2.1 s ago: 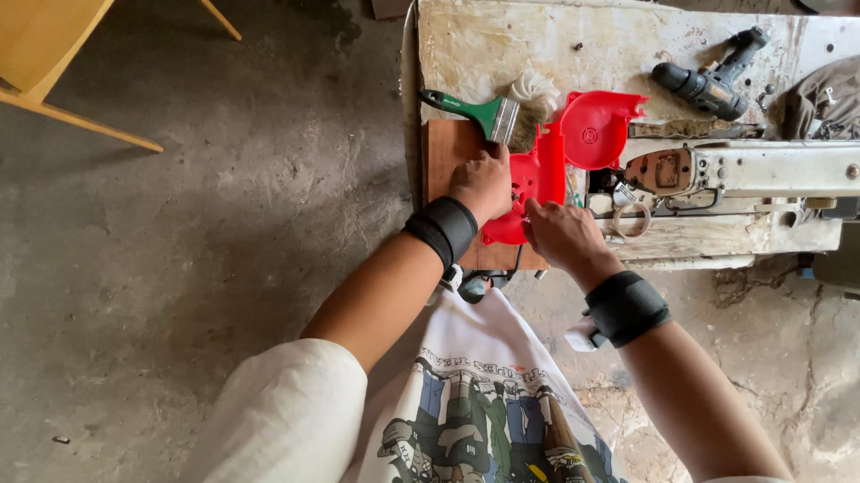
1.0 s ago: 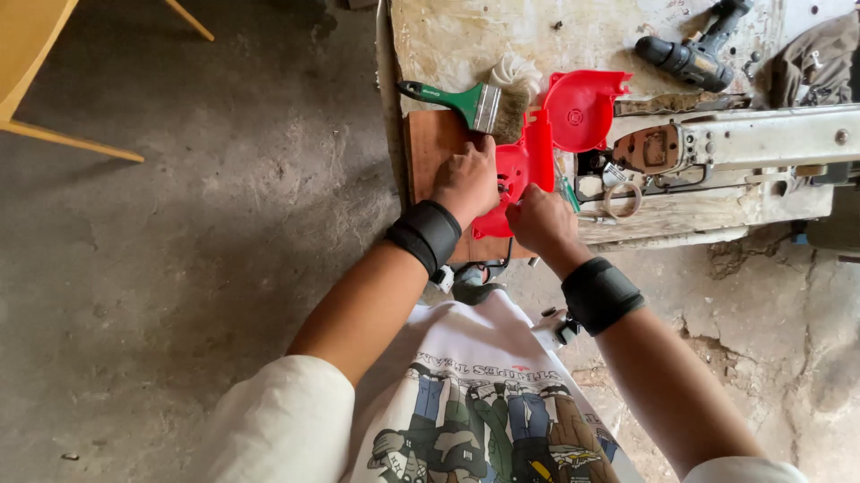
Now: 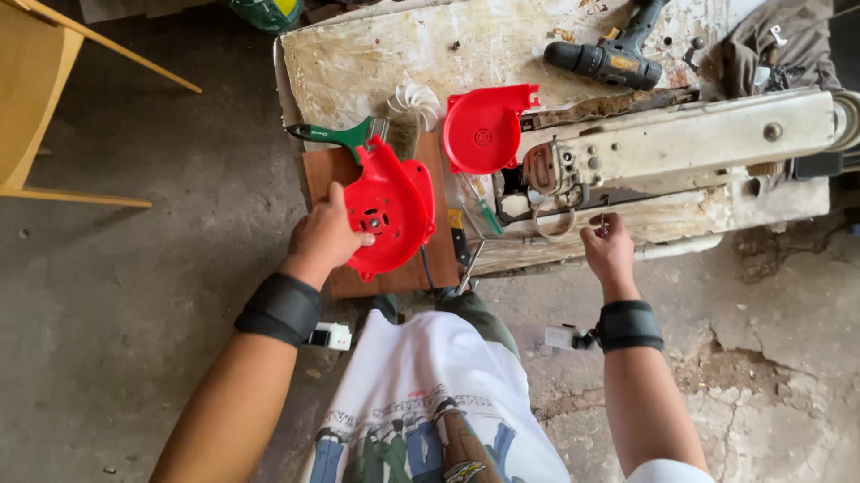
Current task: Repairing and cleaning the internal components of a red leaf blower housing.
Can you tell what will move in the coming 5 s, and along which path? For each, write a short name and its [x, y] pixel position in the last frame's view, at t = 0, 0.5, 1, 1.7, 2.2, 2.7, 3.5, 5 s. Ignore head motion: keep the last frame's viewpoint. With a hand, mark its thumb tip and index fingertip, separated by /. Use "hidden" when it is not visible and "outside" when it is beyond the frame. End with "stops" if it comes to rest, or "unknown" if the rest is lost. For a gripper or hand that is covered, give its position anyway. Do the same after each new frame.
red blower housing with motor: [387, 211] [382, 218] [394, 218] [397, 221] [400, 222] [399, 232] [405, 228] [405, 228]
stubby pink-handled screwdriver: [602, 228] [592, 211] [600, 267] [380, 267] [379, 265] [394, 275] [362, 283] [356, 282]
left hand: [371, 238]/[339, 197] [367, 247]/[333, 208] [368, 229]/[347, 202] [376, 240]/[362, 231] [380, 241]/[365, 231] [374, 237]/[359, 213] [381, 236]/[368, 214] [379, 237]/[368, 216]
right hand: [586, 231]/[595, 224] [578, 207]/[586, 215] [587, 262]/[590, 275] [374, 271]/[379, 265] [367, 272]/[375, 256] [394, 289]/[396, 271] [353, 292]/[359, 273] [357, 294]/[354, 275]

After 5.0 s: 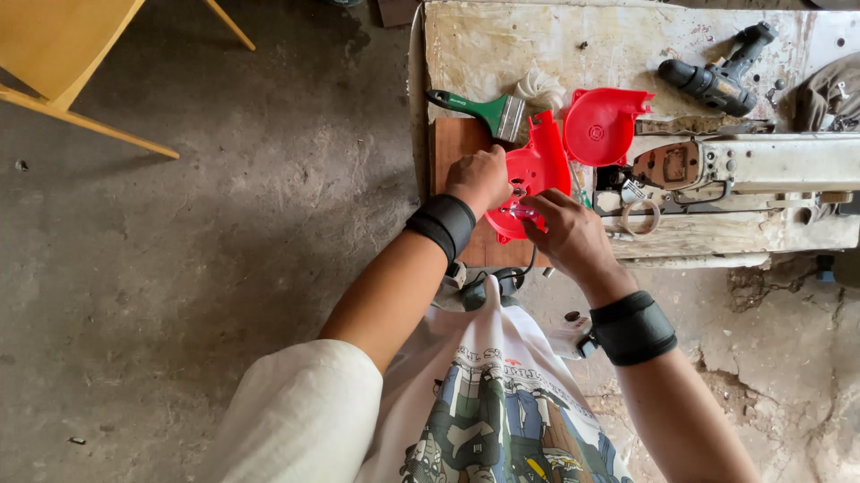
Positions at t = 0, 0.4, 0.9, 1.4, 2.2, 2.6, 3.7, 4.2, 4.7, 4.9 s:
right hand: [524, 222]/[523, 204] [513, 219]/[519, 204] [526, 218]/[530, 203] [512, 222]/[516, 208] [525, 223]/[515, 206] [522, 216]/[542, 215] [523, 216]/[541, 211] [521, 217]/[521, 199] [516, 219]/[528, 211] [524, 213]/[534, 200]

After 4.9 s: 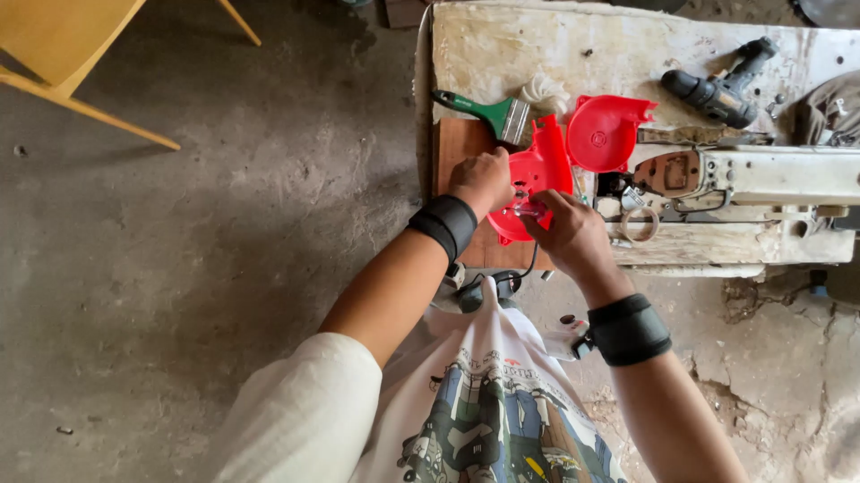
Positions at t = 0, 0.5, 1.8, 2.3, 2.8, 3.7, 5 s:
right hand: [523, 216]/[533, 203] [521, 222]/[522, 205] [521, 221]/[521, 204] [512, 217]/[530, 213] [516, 217]/[517, 199] [522, 222]/[510, 209] [521, 221]/[510, 212]

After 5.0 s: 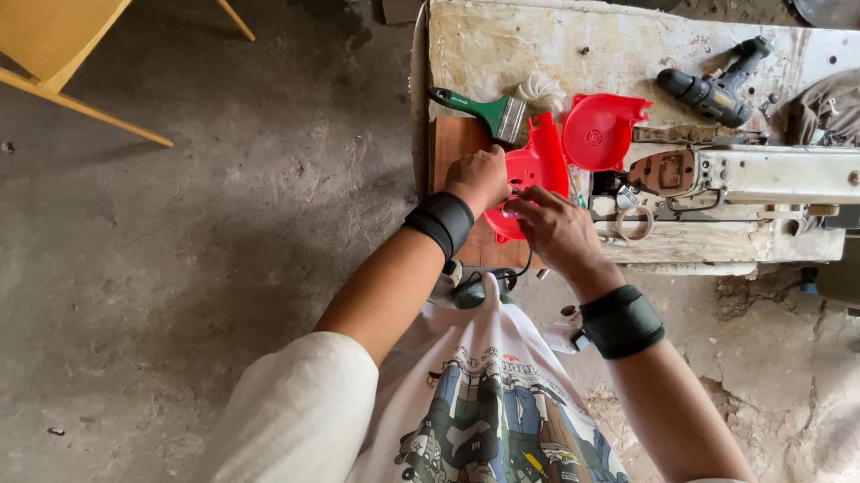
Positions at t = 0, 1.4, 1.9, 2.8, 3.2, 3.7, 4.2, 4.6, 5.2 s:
stubby pink-handled screwdriver: [513, 211] [529, 202] [521, 207] [523, 210] [525, 210] [515, 216] [522, 208] [521, 211] [516, 213]
right hand: [521, 220]/[509, 210] [517, 208]/[531, 195] [517, 215]/[520, 199] [517, 216]/[536, 215] [519, 216]/[523, 201] [514, 222]/[507, 209] [515, 215]/[522, 198] [513, 218]/[513, 200] [522, 223]/[508, 207]

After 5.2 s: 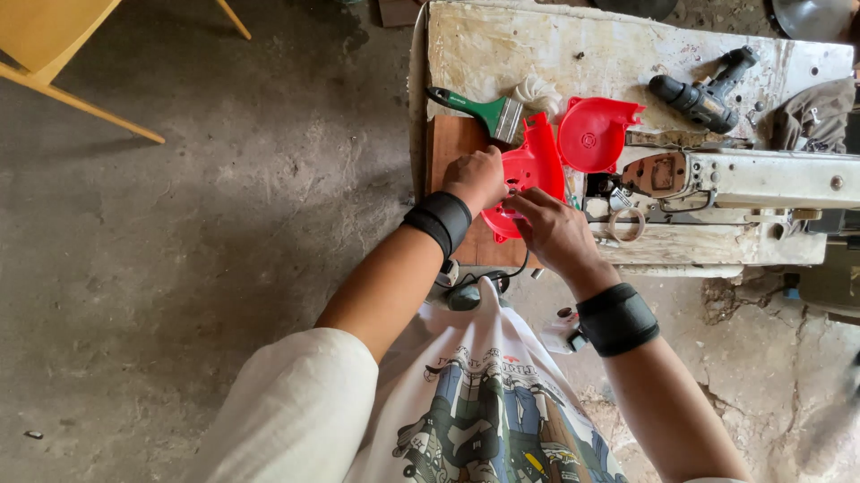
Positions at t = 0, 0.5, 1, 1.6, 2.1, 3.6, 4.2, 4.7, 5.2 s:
right hand: [519, 222]/[506, 206] [515, 218]/[505, 207] [505, 209]/[523, 202] [512, 217]/[515, 198] [519, 219]/[507, 207] [504, 217]/[517, 197] [515, 213]/[520, 198] [511, 218]/[513, 198] [507, 221]/[518, 202]

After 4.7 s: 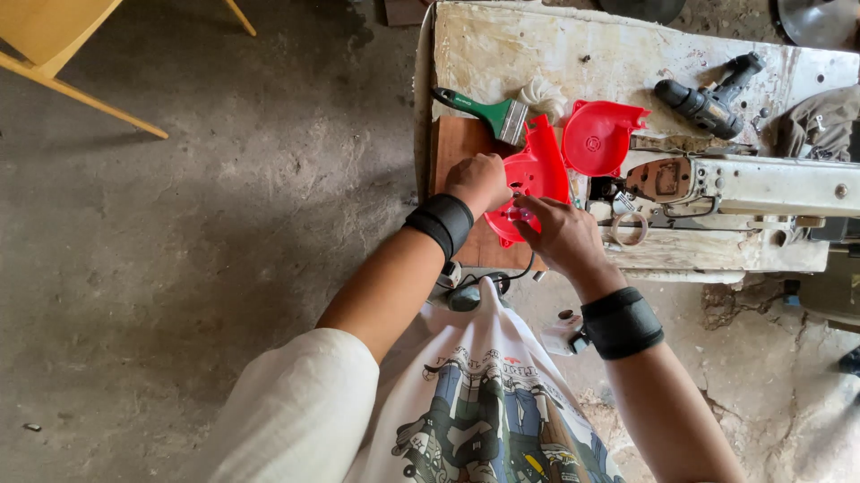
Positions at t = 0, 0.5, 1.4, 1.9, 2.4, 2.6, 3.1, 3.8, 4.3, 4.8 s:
stubby pink-handled screwdriver: [523, 215] [519, 216] [525, 212] [519, 216] [520, 218] [530, 212] [522, 216] [504, 215] [501, 219] [494, 220]
right hand: [513, 222]/[516, 201] [509, 224]/[521, 206] [520, 218]/[523, 202] [513, 222]/[515, 205] [512, 219]/[527, 215] [521, 217]/[533, 206] [515, 223]/[520, 207] [501, 222]/[511, 212] [499, 225]/[509, 215] [492, 227]/[505, 211]

